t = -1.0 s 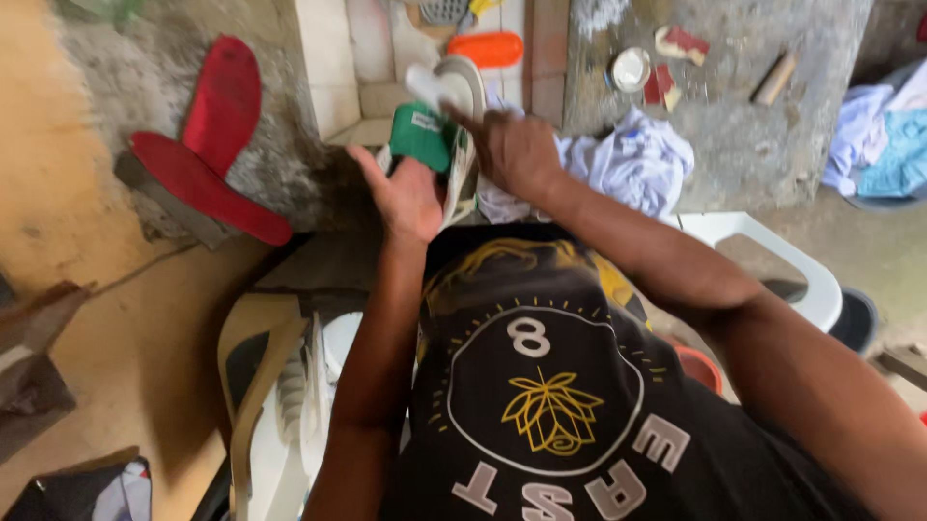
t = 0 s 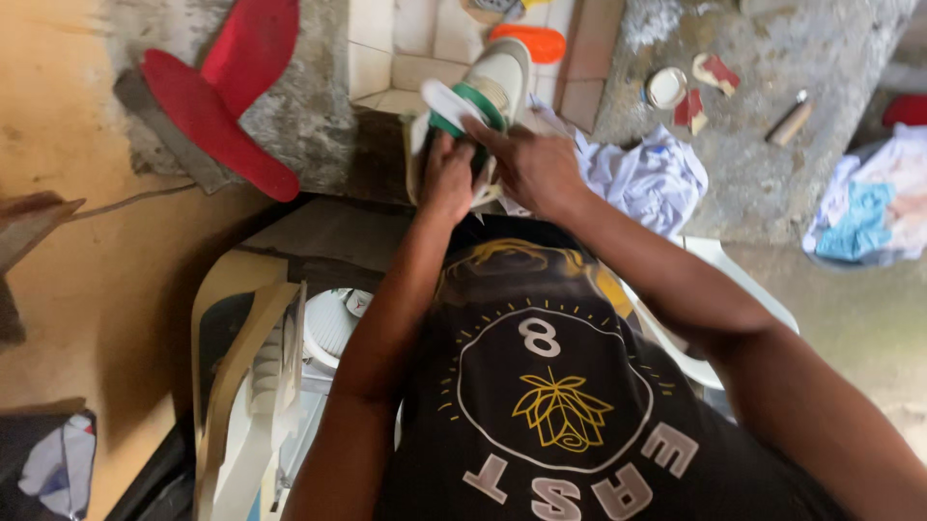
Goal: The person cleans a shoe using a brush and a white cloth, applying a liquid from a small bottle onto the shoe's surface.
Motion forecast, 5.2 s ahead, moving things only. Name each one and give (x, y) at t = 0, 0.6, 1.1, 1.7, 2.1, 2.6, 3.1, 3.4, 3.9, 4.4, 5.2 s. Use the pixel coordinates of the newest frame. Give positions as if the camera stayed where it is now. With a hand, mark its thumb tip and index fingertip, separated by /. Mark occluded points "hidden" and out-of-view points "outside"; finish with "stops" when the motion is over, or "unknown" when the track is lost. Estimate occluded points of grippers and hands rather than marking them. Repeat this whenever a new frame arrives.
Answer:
white sneaker with green tongue: (471, 116) (468, 122) (469, 128) (484, 140) (486, 139) (487, 125) (486, 124) (483, 127) (488, 120) (497, 136) (453, 157)
white brush with green bristles: (455, 110) (461, 35) (487, 91) outside outside (507, 116) (492, 138) (490, 113) (483, 142) (544, 45) outside
left hand: (469, 139)/(469, 119) (466, 123)/(475, 120) (464, 127)/(470, 117) (462, 126)/(485, 132) (450, 120)/(477, 116) (454, 104)/(481, 117) (425, 103)/(494, 100) (432, 104)/(495, 94) (410, 102)/(497, 86) (439, 119)/(490, 112) (445, 151)/(453, 150)
right hand: (501, 161)/(469, 118) (500, 105)/(481, 58) (520, 135)/(499, 95) (563, 38)/outside outside (548, 179)/(521, 121) (541, 190)/(502, 140) (532, 168)/(500, 122) (542, 184)/(501, 140) (569, 99)/(550, 56) (516, 43)/outside

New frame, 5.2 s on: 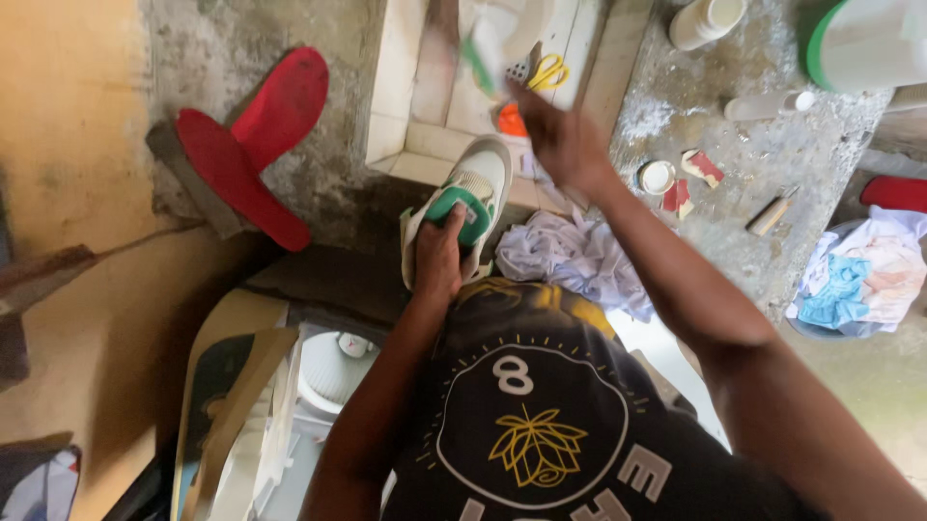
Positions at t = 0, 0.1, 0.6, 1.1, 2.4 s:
white brush with green bristles: (488, 62) (469, 149) (456, 180) (485, 155) (527, 199)
left hand: (454, 206)/(461, 204) (450, 207)/(460, 206) (446, 202)/(453, 204) (402, 195)/(466, 183) (458, 204)/(464, 201)
right hand: (526, 122)/(511, 80) (510, 188)/(487, 149) (496, 231)/(472, 184) (514, 222)/(491, 176) (545, 250)/(529, 205)

